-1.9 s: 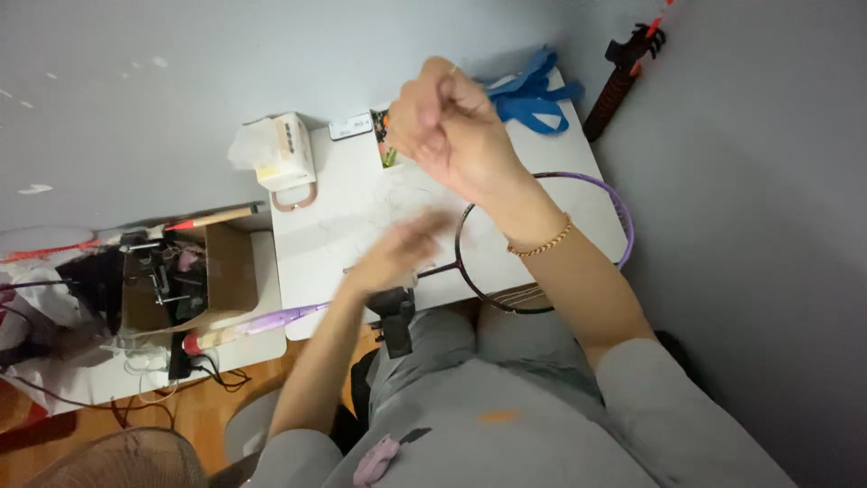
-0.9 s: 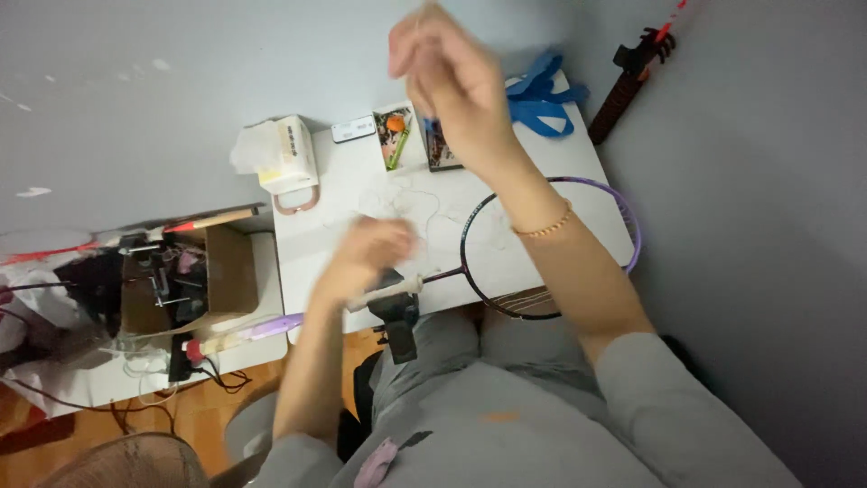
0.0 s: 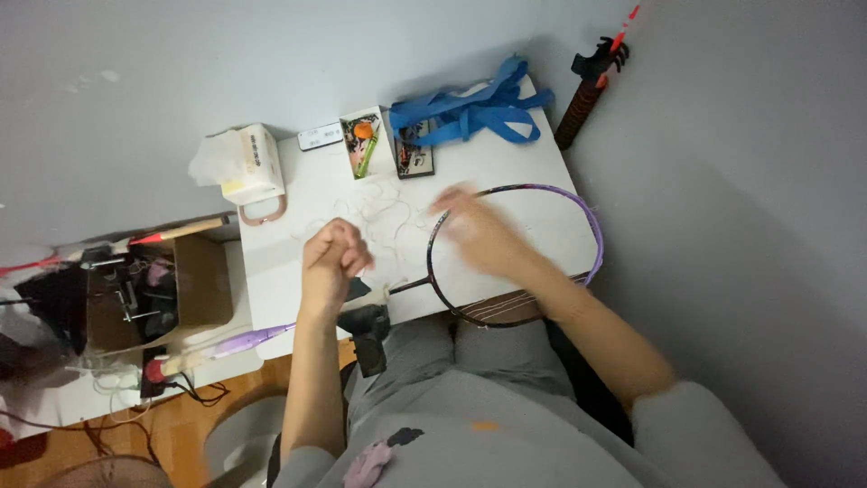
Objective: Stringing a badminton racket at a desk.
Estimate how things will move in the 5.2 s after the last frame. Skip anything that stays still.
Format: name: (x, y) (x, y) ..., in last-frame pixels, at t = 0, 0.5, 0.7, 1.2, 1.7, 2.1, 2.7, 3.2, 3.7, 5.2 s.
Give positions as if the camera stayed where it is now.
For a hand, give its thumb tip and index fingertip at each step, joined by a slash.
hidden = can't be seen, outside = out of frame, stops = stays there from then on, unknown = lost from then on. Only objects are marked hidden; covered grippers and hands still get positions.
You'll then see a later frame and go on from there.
left hand: (350, 232)/(357, 247) (361, 240)/(382, 253) (358, 243)/(380, 254) (360, 243)/(381, 253) (353, 241)/(373, 250) (374, 277)/(360, 276) (599, 225)/(599, 214) (592, 212)/(591, 203) (591, 218)/(592, 210) (536, 191)/(542, 191)
right hand: (448, 232)/(437, 214) (588, 198)/(591, 202) (618, 192)/(611, 194) (617, 203)/(609, 206) (650, 197)/(644, 200) (647, 210)/(635, 210) (617, 217)/(607, 205) (604, 224)/(603, 222) (594, 229)/(600, 223) (590, 227)/(595, 199)

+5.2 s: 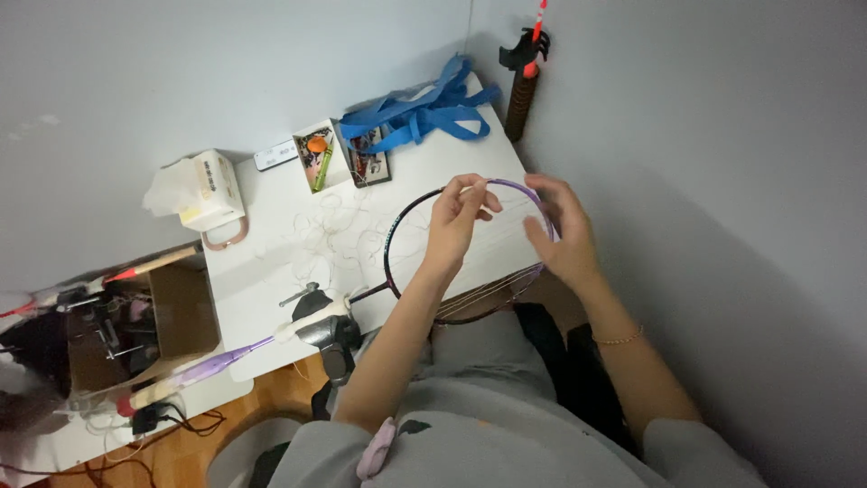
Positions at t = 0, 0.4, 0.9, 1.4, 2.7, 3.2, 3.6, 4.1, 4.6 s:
thin white racket string: (345, 233) (343, 237) (340, 237) (338, 236) (332, 249) (340, 237) (329, 245) (320, 232) (330, 241)
left hand: (478, 187)/(485, 186) (473, 185)/(481, 186) (466, 187)/(477, 188) (486, 215)/(481, 197) (439, 253)/(432, 232) (348, 264)/(364, 255) (171, 205)/(189, 195) (349, 255)/(358, 262) (344, 205)/(343, 210)
right hand: (529, 215)/(529, 188) (516, 210)/(516, 204) (512, 214)/(513, 211) (518, 210)/(518, 204) (515, 238)/(520, 232) (465, 255)/(457, 222) (365, 260)/(365, 272) (384, 132)/(373, 155) (537, 201)/(542, 188)

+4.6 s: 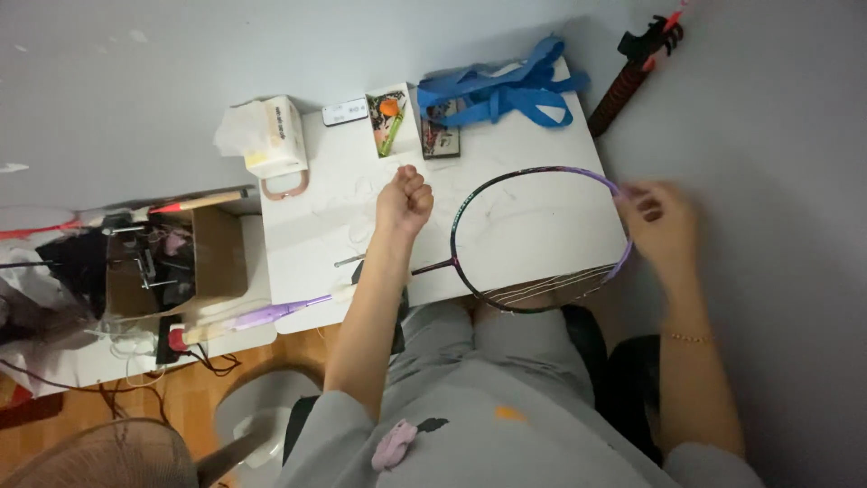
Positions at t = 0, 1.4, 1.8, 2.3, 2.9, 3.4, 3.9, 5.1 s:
thin white racket string: (393, 203) (400, 204) (409, 202) (407, 206) (405, 212) (410, 207) (413, 215) (412, 229)
left hand: (407, 170)/(408, 175) (295, 173)/(314, 180) (423, 215)/(422, 210) (467, 220)/(471, 214) (506, 217)/(509, 210) (524, 221)/(527, 216) (590, 247)/(620, 255) (326, 251)/(329, 248)
right hand: (620, 200)/(627, 187) (496, 169)/(490, 173) (613, 206)/(618, 207) (627, 205)/(634, 202) (620, 212)/(623, 204) (687, 202)/(670, 215) (571, 363)/(561, 345) (636, 201)/(632, 186)

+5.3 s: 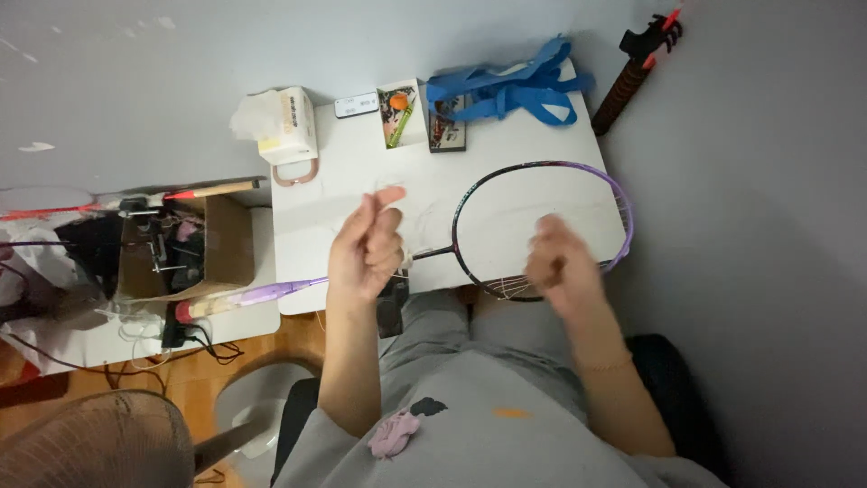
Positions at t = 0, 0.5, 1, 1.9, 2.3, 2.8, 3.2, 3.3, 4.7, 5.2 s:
thin white racket string: (413, 217) (383, 222) (399, 211) (382, 185) (377, 190) (381, 198) (384, 193) (384, 195) (376, 191) (398, 176)
left hand: (355, 203)/(386, 197) (412, 255)/(419, 243) (392, 230)/(398, 233) (349, 207)/(340, 204) (327, 228)/(339, 219) (364, 240)/(363, 237) (348, 241)/(349, 244) (344, 249)/(344, 249) (308, 256)/(305, 252) (366, 146)/(364, 124)
right hand: (542, 239)/(544, 237) (642, 218)/(628, 236) (678, 205)/(680, 232) (635, 180)/(624, 193) (639, 188)/(624, 193) (656, 185)/(641, 192) (643, 179)/(630, 182) (638, 185)/(622, 192) (647, 194)/(630, 206) (698, 216)/(676, 230)

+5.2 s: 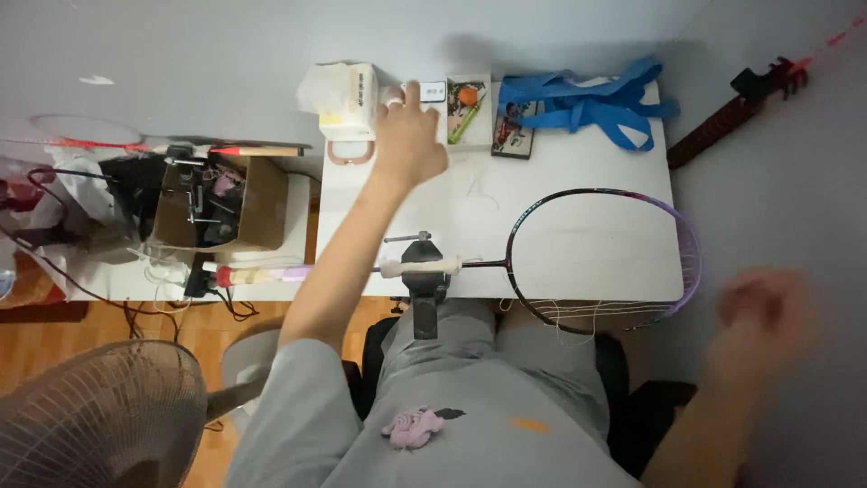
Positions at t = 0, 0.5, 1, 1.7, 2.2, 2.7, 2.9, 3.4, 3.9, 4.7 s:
thin white racket string: (454, 183) (469, 218) (480, 223) (486, 231) (480, 242) (236, 211) (278, 212) (280, 214) (446, 293) (362, 198)
left hand: (426, 145)/(428, 122) (465, 210)/(485, 178) (440, 220)/(471, 215) (220, 138)/(218, 148) (482, 308)/(490, 306) (132, 159)/(155, 187) (295, 165)/(332, 174) (266, 202)/(277, 232) (445, 281)/(468, 275) (378, 173)/(389, 168)
right hand: (766, 287)/(738, 296) (472, 303)/(460, 268) (496, 320)/(475, 309) (691, 211)/(661, 213) (389, 384)/(383, 388) (677, 230)/(681, 248) (488, 294)/(480, 291) (544, 247)/(533, 228) (415, 346)/(391, 341) (448, 310)/(434, 299)

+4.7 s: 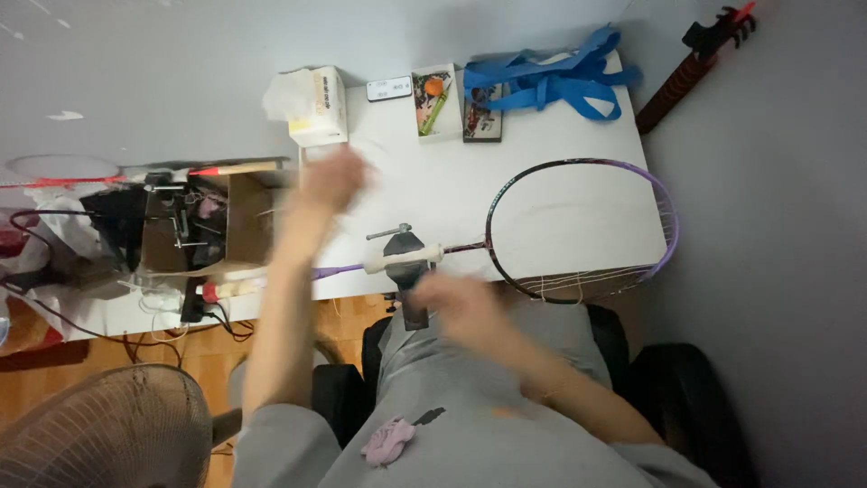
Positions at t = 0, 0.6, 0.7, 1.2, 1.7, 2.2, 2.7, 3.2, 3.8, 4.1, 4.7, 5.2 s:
thin white racket string: (332, 203) (261, 202) (287, 199) (296, 183) (374, 133) (400, 150) (394, 153) (400, 150) (426, 156) (430, 162) (426, 148) (421, 153)
left hand: (345, 176)/(355, 170) (222, 157)/(241, 186) (250, 149)/(266, 172) (251, 110)/(276, 148) (369, 16)/outside (480, 250)/(476, 209) (367, 178)/(375, 184) (383, 214)/(392, 180) (580, 222)/(609, 193) (576, 172)/(596, 184) (510, 113)/(516, 131) (480, 130)/(480, 150)
right hand: (435, 303)/(419, 295) (652, 199)/(628, 183) (663, 195)/(666, 201) (692, 199)/(702, 192) (661, 176)/(651, 164) (691, 174)/(671, 182) (733, 189)/(721, 196) (733, 190)/(732, 212) (565, 230)/(569, 220) (671, 183)/(666, 178) (696, 169)/(679, 191) (687, 164)/(687, 209)

